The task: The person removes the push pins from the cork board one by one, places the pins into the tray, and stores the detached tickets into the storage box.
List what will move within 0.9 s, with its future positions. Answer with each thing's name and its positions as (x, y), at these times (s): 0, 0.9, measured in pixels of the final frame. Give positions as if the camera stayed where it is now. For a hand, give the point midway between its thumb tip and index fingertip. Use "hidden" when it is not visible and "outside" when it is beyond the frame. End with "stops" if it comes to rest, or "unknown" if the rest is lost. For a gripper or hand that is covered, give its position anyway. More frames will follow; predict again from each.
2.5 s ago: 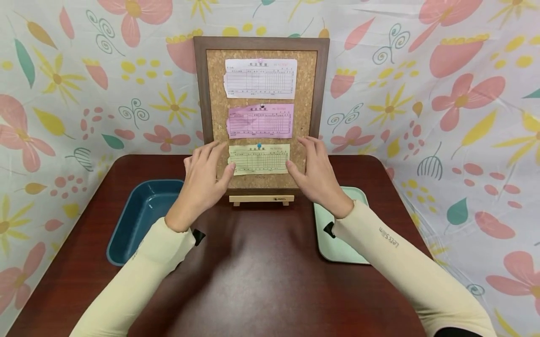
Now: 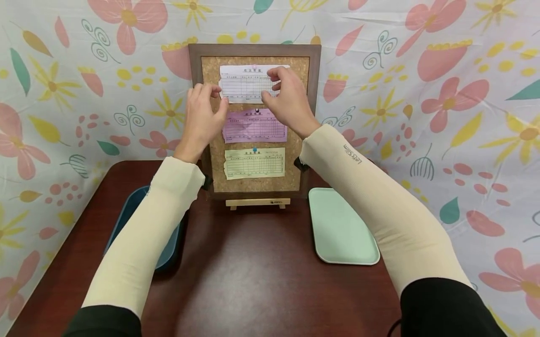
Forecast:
left hand: (232, 95) (227, 83)
right hand: (275, 83) (266, 71)

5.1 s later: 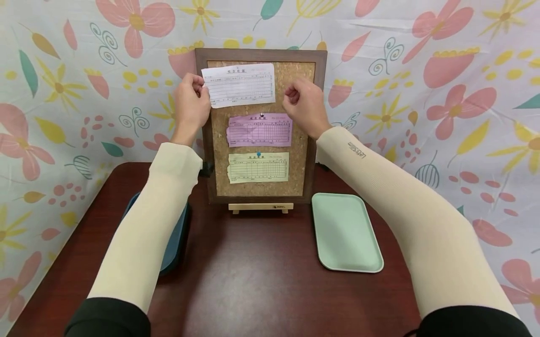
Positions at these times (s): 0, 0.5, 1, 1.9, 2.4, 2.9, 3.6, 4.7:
white paper ticket: (239, 85) (224, 90) (200, 98) (161, 147) (154, 185) (158, 215) (161, 216) (173, 229)
left hand: (213, 84) (197, 91) (169, 99) (128, 153) (121, 187) (136, 215) (150, 232) (160, 214)
right hand: (296, 96) (321, 125) (336, 147) (342, 180) (340, 191) (337, 202) (334, 216) (340, 194)

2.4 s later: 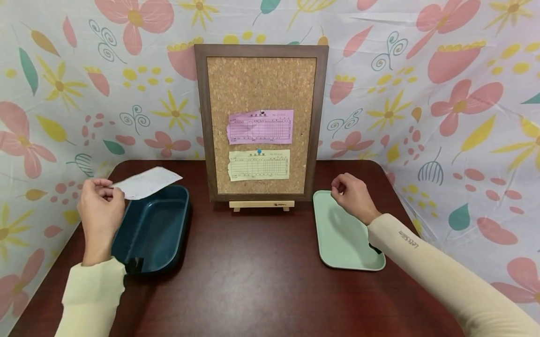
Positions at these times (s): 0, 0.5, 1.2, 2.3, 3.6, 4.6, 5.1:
white paper ticket: (148, 183) (153, 217) (159, 218) (154, 205) stops
left hand: (120, 186) (136, 214) (150, 231) (160, 213) (201, 174) (224, 131) (236, 122)
right hand: (342, 189) (339, 200) (336, 214) (342, 192) (318, 156) (290, 130) (273, 116)

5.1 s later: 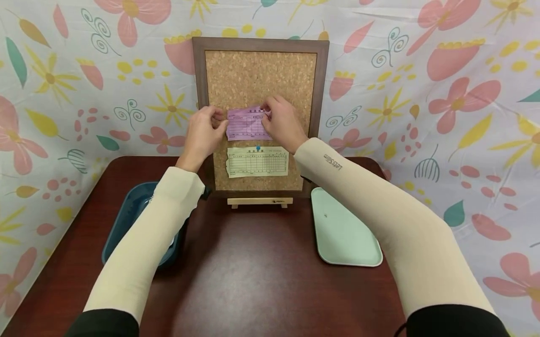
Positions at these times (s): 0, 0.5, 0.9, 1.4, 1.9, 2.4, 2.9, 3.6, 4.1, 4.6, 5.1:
pink paper ticket: (255, 124) (255, 124) (255, 124) (250, 124) (250, 125) (252, 123) (245, 125) (216, 133) (193, 144) (170, 166) (149, 203)
left hand: (235, 118) (239, 116) (240, 113) (240, 114) (238, 113) (234, 113) (219, 114) (186, 124) (162, 139) (137, 166) (121, 204)
right hand: (272, 112) (269, 108) (268, 109) (268, 110) (269, 109) (277, 112) (290, 122) (310, 137) (324, 155) (334, 173) (337, 189)

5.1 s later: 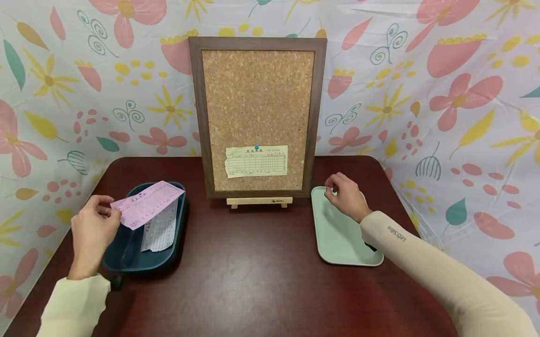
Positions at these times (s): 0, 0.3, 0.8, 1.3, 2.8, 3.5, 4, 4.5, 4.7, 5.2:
pink paper ticket: (147, 204) (145, 214) (153, 221) (146, 224) stops
yellow paper ticket: (256, 161) (256, 161) (256, 161) (256, 161) (256, 161) (256, 161) (256, 161) (256, 161) (256, 161) (245, 162)
left hand: (120, 205) (120, 216) (128, 226) (136, 222) (201, 186) (225, 172) (233, 171) (237, 167) stops
right hand: (336, 188) (336, 195) (335, 206) (335, 211) (313, 170) (289, 163) (275, 153) (264, 149) stops

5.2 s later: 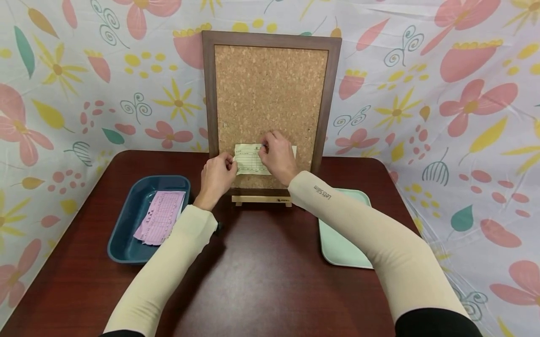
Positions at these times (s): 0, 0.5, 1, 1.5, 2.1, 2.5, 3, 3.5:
yellow paper ticket: (255, 160) (254, 159) (256, 157) (248, 158) (236, 162) (220, 167) (175, 193) (149, 211)
left hand: (243, 162) (243, 160) (237, 158) (225, 160) (212, 165) (196, 170) (150, 196) (123, 216)
right hand: (271, 146) (273, 149) (289, 151) (309, 163) (329, 178) (335, 192) (339, 208) (338, 214)

